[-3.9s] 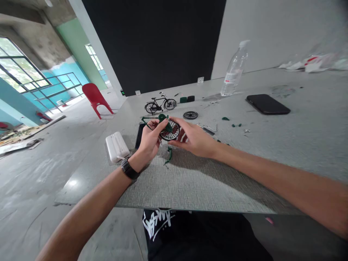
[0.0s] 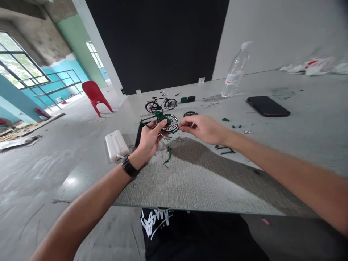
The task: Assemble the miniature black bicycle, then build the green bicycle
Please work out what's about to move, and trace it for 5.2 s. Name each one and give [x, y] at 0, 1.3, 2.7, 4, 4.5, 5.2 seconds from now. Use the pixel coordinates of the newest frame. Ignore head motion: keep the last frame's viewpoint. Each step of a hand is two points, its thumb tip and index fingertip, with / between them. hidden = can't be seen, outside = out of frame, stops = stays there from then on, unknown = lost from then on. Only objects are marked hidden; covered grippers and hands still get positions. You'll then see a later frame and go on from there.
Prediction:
green miniature bicycle frame with wheel: [164, 122] [174, 128] [168, 125] stops
left hand: [169, 119]/[166, 122] [183, 129]/[179, 132] [174, 122]/[172, 125] [172, 121]/[169, 123] [172, 122]/[169, 124] [170, 121]/[168, 127]
right hand: [177, 128]/[180, 131] [191, 134]/[196, 135] [193, 131]/[195, 132] [210, 119]/[208, 120] [177, 128]/[173, 122] [174, 133]/[170, 132]

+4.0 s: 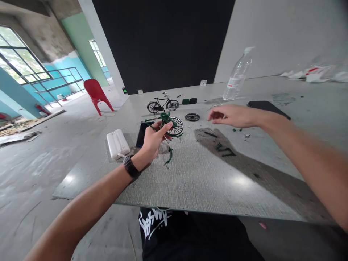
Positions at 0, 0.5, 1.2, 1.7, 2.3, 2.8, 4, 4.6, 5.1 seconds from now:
right hand: [211, 121]/[209, 122] [179, 129]/[175, 123] [175, 134]/[172, 133] [180, 134]/[171, 135] [172, 140]/[166, 139] [171, 142]/[164, 141] [199, 111]/[197, 111] [208, 132]/[213, 133] [209, 122]/[207, 123]

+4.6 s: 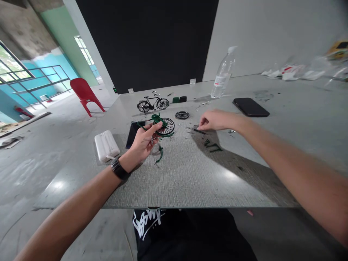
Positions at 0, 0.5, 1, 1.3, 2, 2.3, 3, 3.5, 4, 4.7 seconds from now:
green miniature bicycle frame with wheel: [159, 125] [159, 124] [154, 119] [155, 118] [156, 118] [157, 119] [155, 118] [152, 115] stops
left hand: [165, 121]/[159, 127] [164, 121]/[158, 127] [158, 115]/[156, 122] [158, 115]/[157, 122] [159, 116]/[158, 121] [159, 116]/[158, 120] [163, 119]/[159, 121] [155, 113]/[152, 119] [157, 115]/[154, 119] [158, 115]/[155, 120]
right hand: [197, 129]/[203, 130] [198, 119]/[197, 120] [162, 133]/[167, 135] [158, 136]/[164, 134] [160, 134]/[170, 135] [159, 134]/[171, 135] [161, 138]/[170, 143] [160, 131]/[178, 131] [162, 133]/[178, 133] [161, 134]/[177, 138]

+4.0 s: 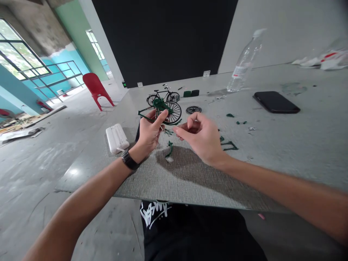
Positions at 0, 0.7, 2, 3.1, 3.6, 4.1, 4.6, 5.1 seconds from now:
left hand: [169, 109]/[165, 114] [170, 109]/[166, 115] [178, 117]/[173, 118] [168, 107]/[166, 116] [168, 107]/[166, 115] [167, 107]/[164, 115] [169, 109]/[167, 115] [168, 108]/[163, 113]
right hand: [173, 128]/[191, 129] [173, 129]/[190, 134] [173, 134]/[186, 140] [174, 125]/[191, 121] [176, 126]/[195, 126] [178, 126]/[196, 130] [178, 127]/[195, 131] [174, 128]/[192, 131]

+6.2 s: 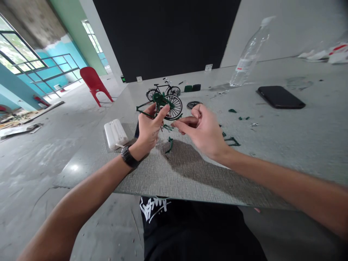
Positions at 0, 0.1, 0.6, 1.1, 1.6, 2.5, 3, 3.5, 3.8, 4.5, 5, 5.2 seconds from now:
green miniature bicycle frame with wheel: [164, 105] [164, 105] [169, 107] [168, 105] [165, 105] [170, 107] [172, 107] [171, 107] [172, 108] [169, 106] [171, 107] [172, 107]
left hand: [170, 104]/[166, 110] [171, 103]/[166, 110] [173, 103]/[170, 110] [169, 101]/[167, 108] [169, 102]/[165, 111] [172, 104]/[172, 109] [175, 105]/[173, 110] [172, 104]/[171, 107] [173, 106]/[172, 107] [172, 103]/[170, 108] [172, 104]/[171, 109] [174, 105]/[173, 111]
right hand: [172, 121]/[197, 118] [172, 121]/[196, 117] [174, 123]/[193, 121] [169, 131]/[182, 127] [165, 135]/[171, 130] [168, 128]/[169, 131] [167, 130]/[167, 127] [168, 131]/[167, 127] [168, 132]/[167, 131] [171, 126]/[171, 123] [173, 128]/[173, 122] [174, 129]/[172, 123]

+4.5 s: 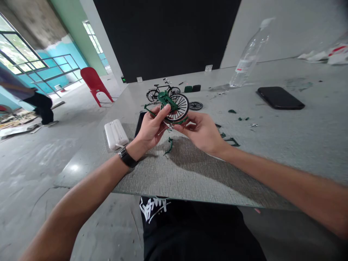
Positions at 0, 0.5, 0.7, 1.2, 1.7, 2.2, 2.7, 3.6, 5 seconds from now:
right hand: [171, 126]/[171, 124] [173, 128]/[173, 122] [174, 129]/[172, 124] [173, 129]/[175, 123] [169, 135]/[175, 129] [170, 131]/[173, 136] [170, 133]/[173, 134] [168, 136]/[167, 133] [167, 134]/[165, 133]

